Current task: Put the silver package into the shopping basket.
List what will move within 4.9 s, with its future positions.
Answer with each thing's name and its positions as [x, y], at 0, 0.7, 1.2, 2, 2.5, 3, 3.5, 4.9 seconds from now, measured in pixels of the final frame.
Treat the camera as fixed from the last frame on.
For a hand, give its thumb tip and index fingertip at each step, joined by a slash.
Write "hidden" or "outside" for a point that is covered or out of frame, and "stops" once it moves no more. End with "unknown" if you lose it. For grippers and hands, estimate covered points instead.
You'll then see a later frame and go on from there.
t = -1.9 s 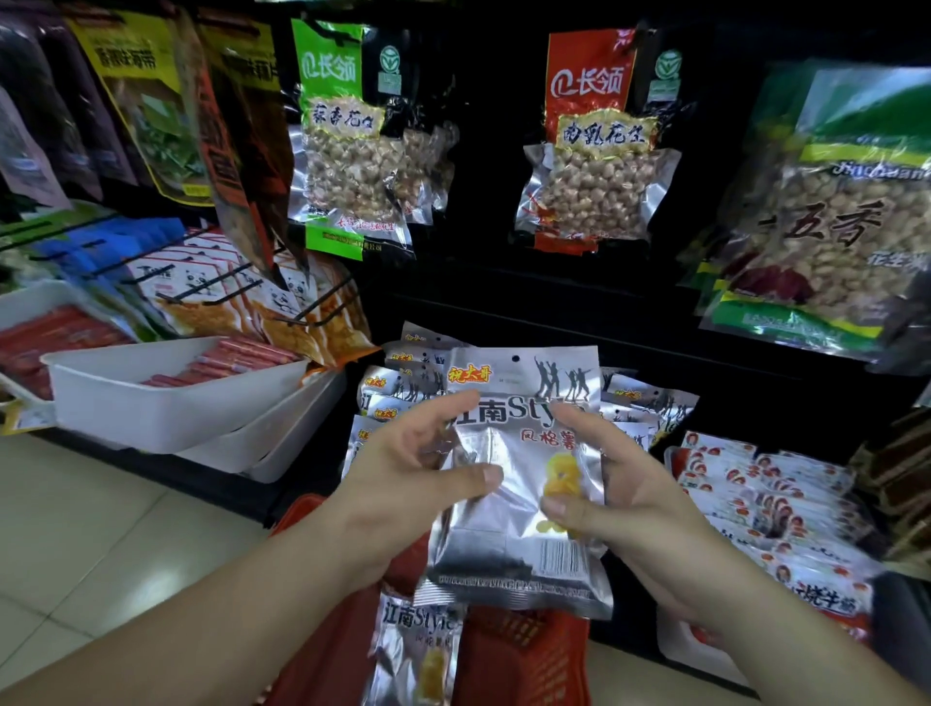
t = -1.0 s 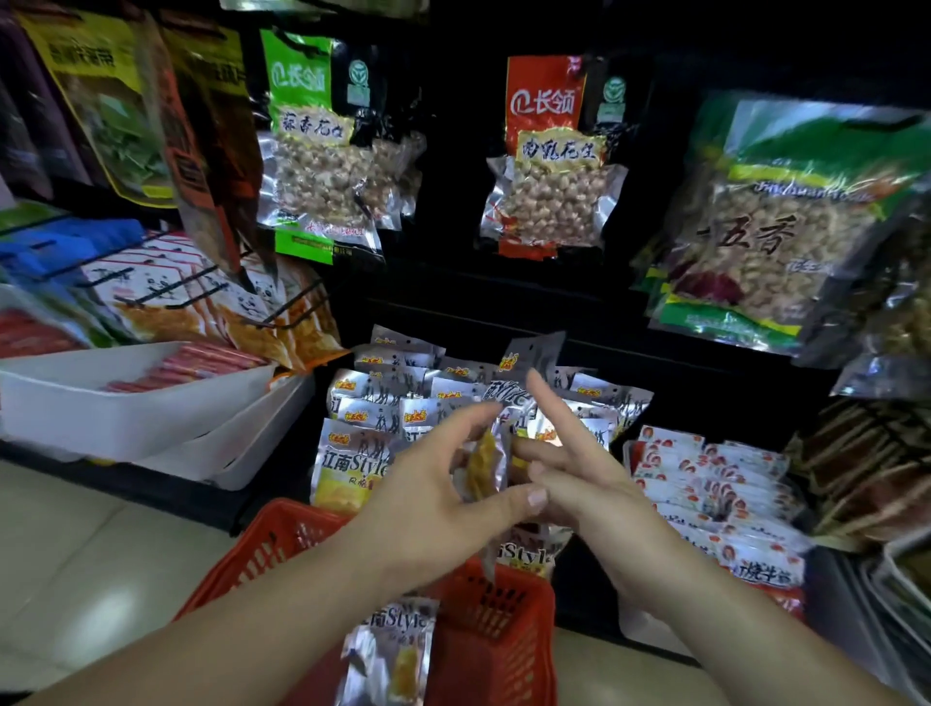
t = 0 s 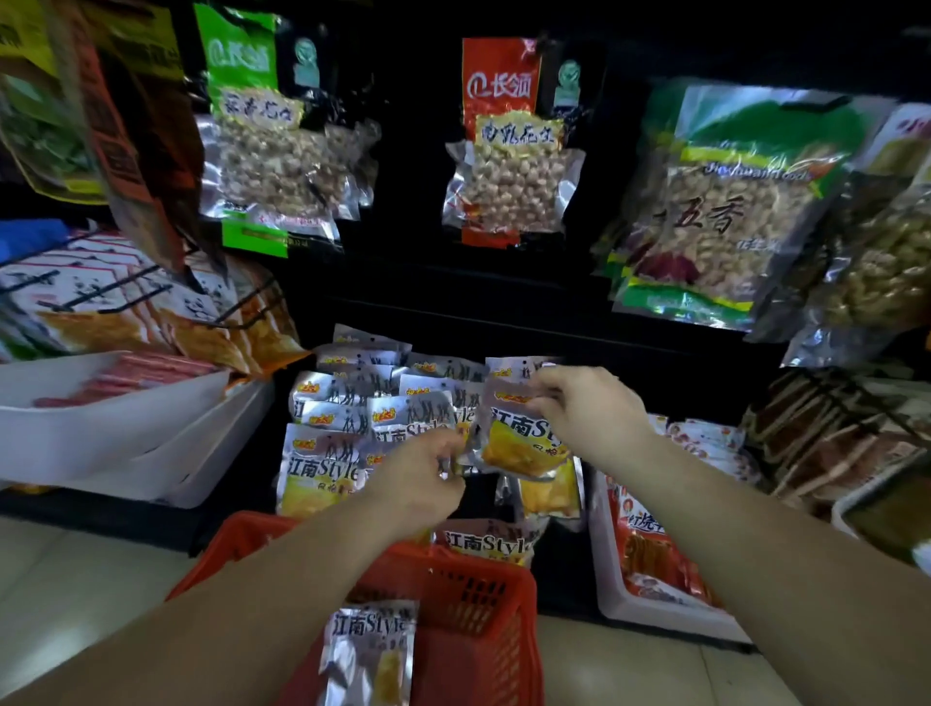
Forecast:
silver and yellow snack packet: [521, 431] [491, 507] [497, 524] stops
silver and yellow snack packet: [550, 488] [550, 488] [535, 450] [526, 433] [438, 442] [338, 506] [393, 568] [374, 615]
silver and yellow snack packet: hidden [542, 400] [542, 400] [542, 400] [542, 400] [542, 400] [542, 400] [536, 446]
left hand: [458, 478]/[469, 441] [463, 478]/[478, 481] [479, 458]/[489, 451] [453, 452]/[469, 445] [441, 364]/[433, 320] [357, 388]/[353, 429] [358, 445]/[368, 444] [468, 430]/[479, 425]
right hand: [535, 393]/[524, 393] [511, 473]/[505, 483] [533, 443]/[546, 437] [535, 440]/[548, 431] [466, 448]/[479, 372] [412, 464]/[414, 470] [426, 477]/[436, 482] [541, 425]/[546, 430]

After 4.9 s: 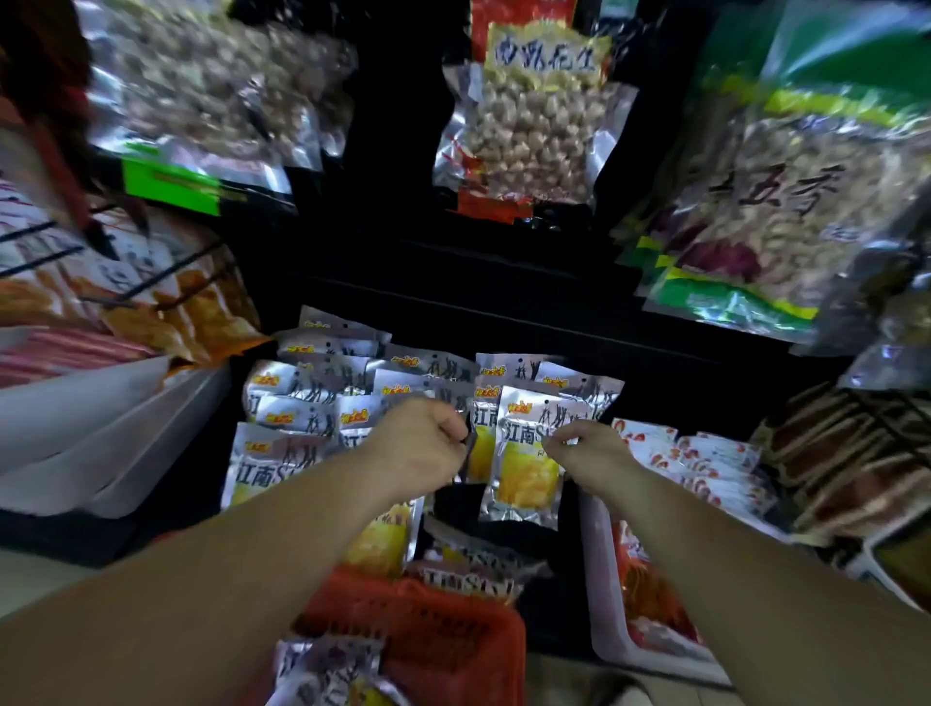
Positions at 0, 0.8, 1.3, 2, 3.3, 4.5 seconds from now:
silver and yellow snack packet: [531, 457] [521, 449] [483, 460] [453, 526] [450, 481] [476, 441]
left hand: [456, 447]/[469, 441] [455, 452]/[470, 447] [472, 442]/[455, 423] [445, 514]/[442, 437] [393, 482]/[376, 445] [484, 570]/[511, 526]
right hand: [541, 438]/[545, 443] [539, 454]/[550, 440] [496, 440]/[509, 423] [462, 505]/[471, 422] [464, 480]/[444, 415] [479, 450]/[470, 386]

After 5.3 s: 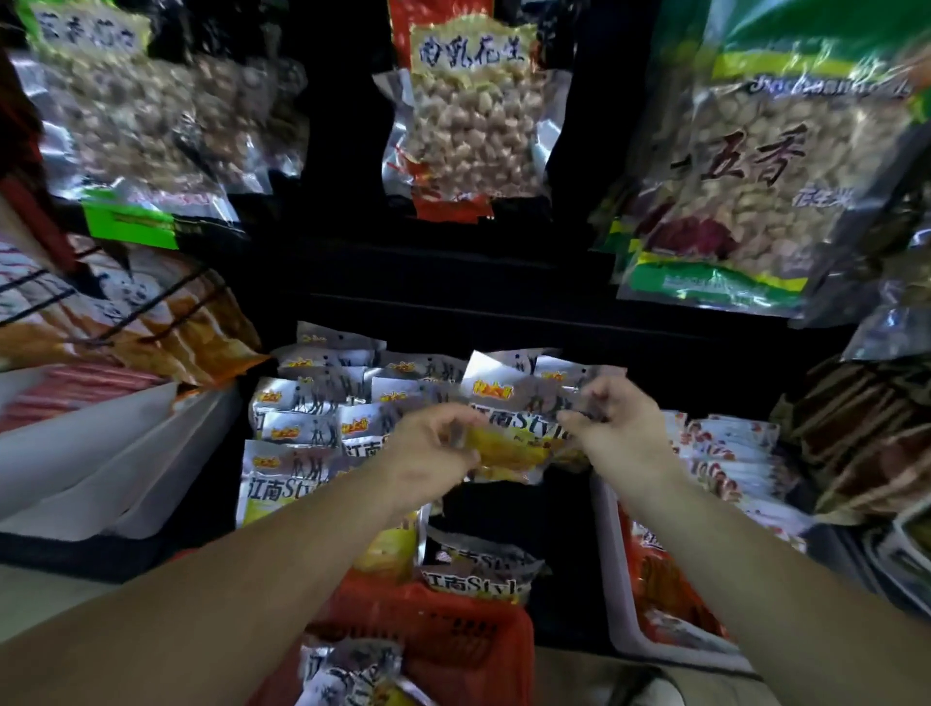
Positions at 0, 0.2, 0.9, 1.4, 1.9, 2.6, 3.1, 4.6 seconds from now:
silver and yellow snack packet: [516, 422] [496, 501] [481, 532] stops
silver and yellow snack packet: hidden [509, 429] [509, 429] [509, 429] [512, 441] [497, 455] [462, 466] [454, 407]
left hand: [473, 455]/[492, 427] [439, 475]/[453, 463] [445, 519]/[456, 531] [467, 447]/[484, 447] [447, 422]/[462, 421] [466, 464]/[454, 448] [427, 445]/[441, 423] [399, 492]/[372, 343]
right hand: [563, 419]/[578, 417] [552, 500]/[548, 489] [496, 510]/[488, 508] [523, 419]/[528, 408] [546, 402]/[544, 404] [544, 358]/[587, 361] [480, 455]/[471, 415] [457, 481]/[480, 362]

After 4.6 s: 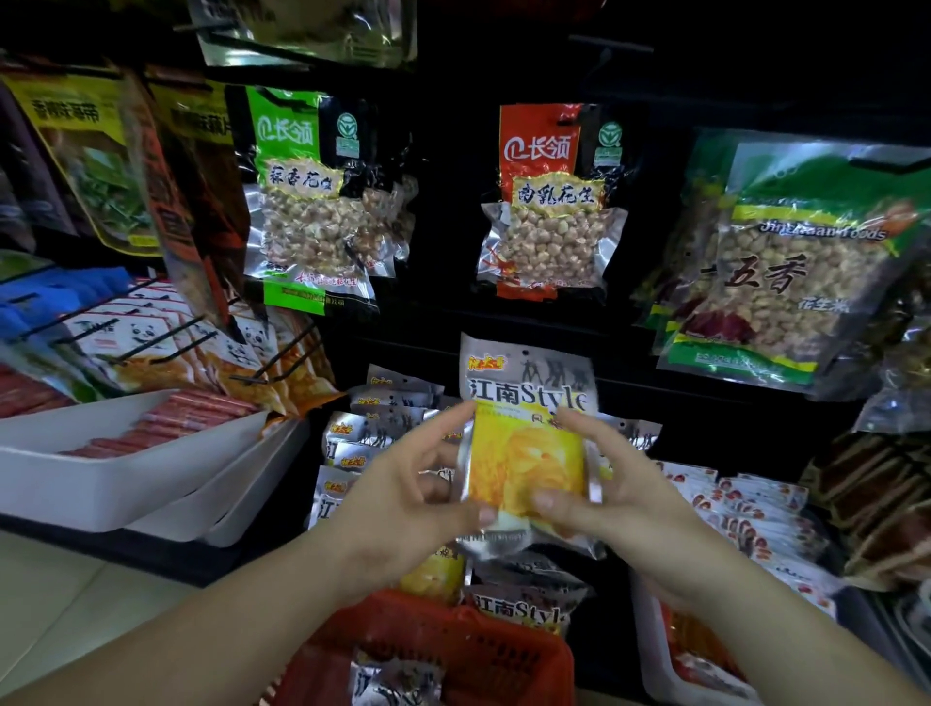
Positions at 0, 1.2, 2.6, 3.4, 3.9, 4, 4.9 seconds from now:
silver and yellow snack packet: [527, 448] [520, 493] [550, 484] [564, 457] [530, 530] [532, 528] [541, 539]
left hand: [491, 510]/[472, 395] [487, 465]/[477, 406] [509, 473]/[509, 458] [507, 459]/[524, 430] [501, 529]/[511, 504] [516, 519]/[517, 507] [516, 529]/[520, 523]
right hand: [537, 504]/[552, 415] [535, 478]/[539, 419] [567, 467]/[549, 430] [601, 437]/[603, 438] [565, 546]/[554, 537] [560, 535]/[552, 528] [541, 524]/[539, 523]

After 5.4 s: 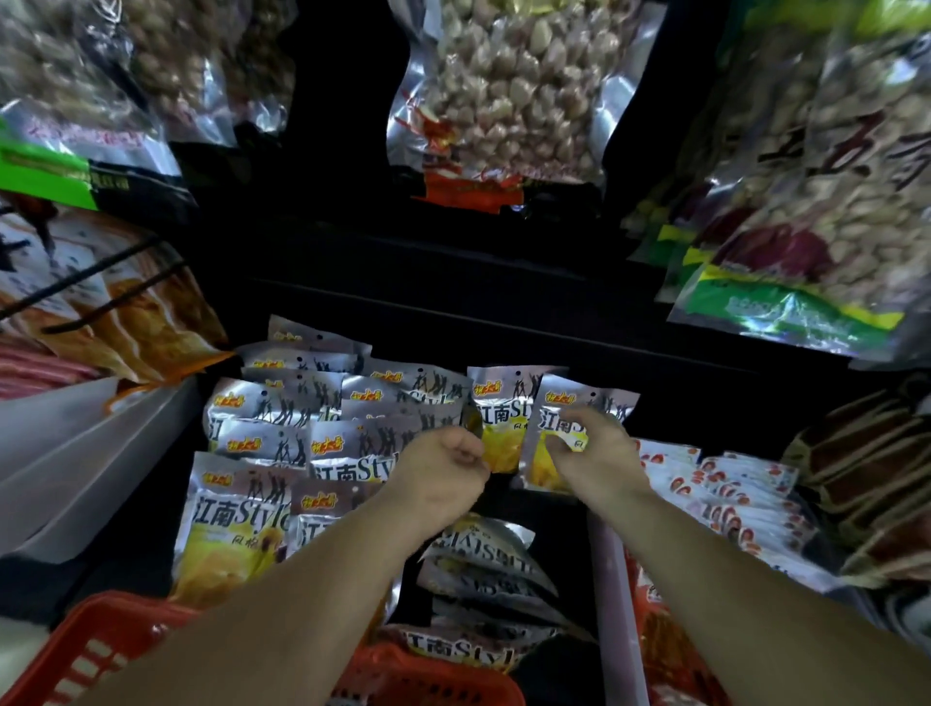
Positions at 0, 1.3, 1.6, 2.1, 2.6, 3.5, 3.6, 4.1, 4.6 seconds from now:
silver and yellow snack packet: [570, 432] [433, 604] [401, 654] [413, 540] [419, 614] [421, 456] [427, 456] [424, 476] [423, 484]
left hand: [484, 462]/[490, 449] [384, 466]/[395, 480] [285, 619]/[284, 439] [301, 527]/[295, 482] [354, 561]/[322, 453] [353, 594]/[352, 454] [353, 594]/[351, 447] [345, 562]/[340, 421] [352, 627]/[353, 403]
right hand: [546, 431]/[552, 414] [530, 548]/[674, 521] [408, 647]/[524, 620] [506, 508]/[605, 526] [462, 566]/[450, 532] [555, 506]/[561, 494] [571, 503]/[582, 480] [498, 549]/[493, 442] [478, 641]/[487, 438]

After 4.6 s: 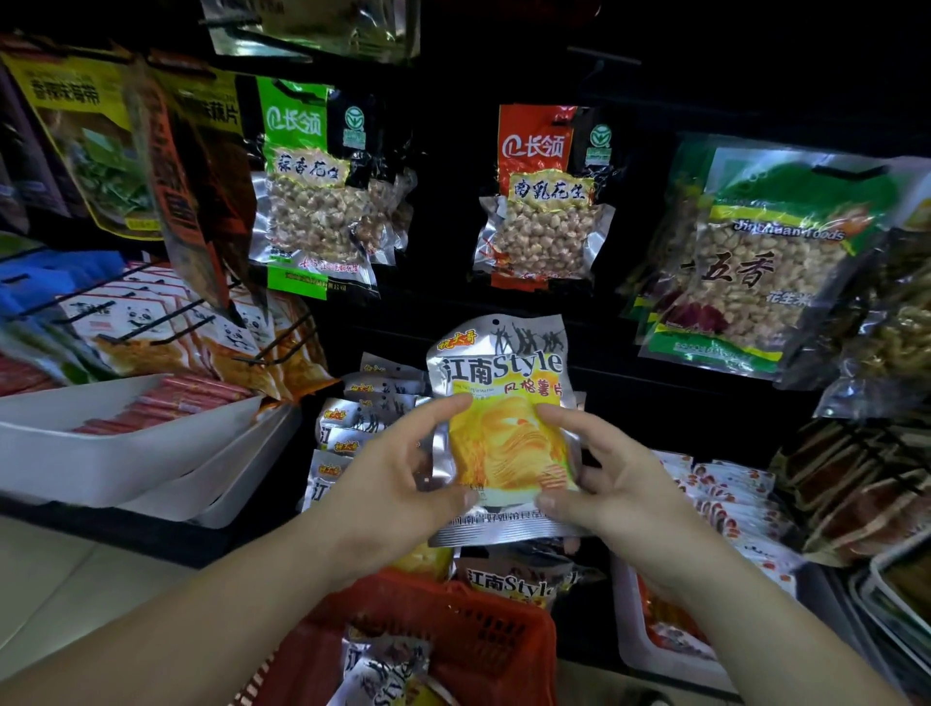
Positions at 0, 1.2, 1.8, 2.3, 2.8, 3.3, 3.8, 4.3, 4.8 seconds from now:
silver and yellow snack packet: [505, 429] [527, 457] [521, 460] [520, 522] [546, 419] [527, 483] [523, 492] stops
silver and yellow snack packet: hidden hidden [544, 415] [544, 415] [544, 415] [544, 415] [534, 417] [531, 433] [533, 418]
left hand: [477, 486]/[478, 391] [491, 520]/[505, 423] [529, 562]/[555, 549] [482, 478]/[475, 451] [504, 424]/[519, 419] [494, 481]/[505, 461] [489, 452]/[505, 435] stops
right hand: [530, 498]/[533, 410] [537, 436]/[552, 389] [510, 458]/[510, 414] [543, 506]/[560, 484] [574, 409]/[583, 412] [550, 490]/[549, 492] [544, 431]/[545, 405] [546, 428]/[543, 415] [558, 404]/[561, 403]

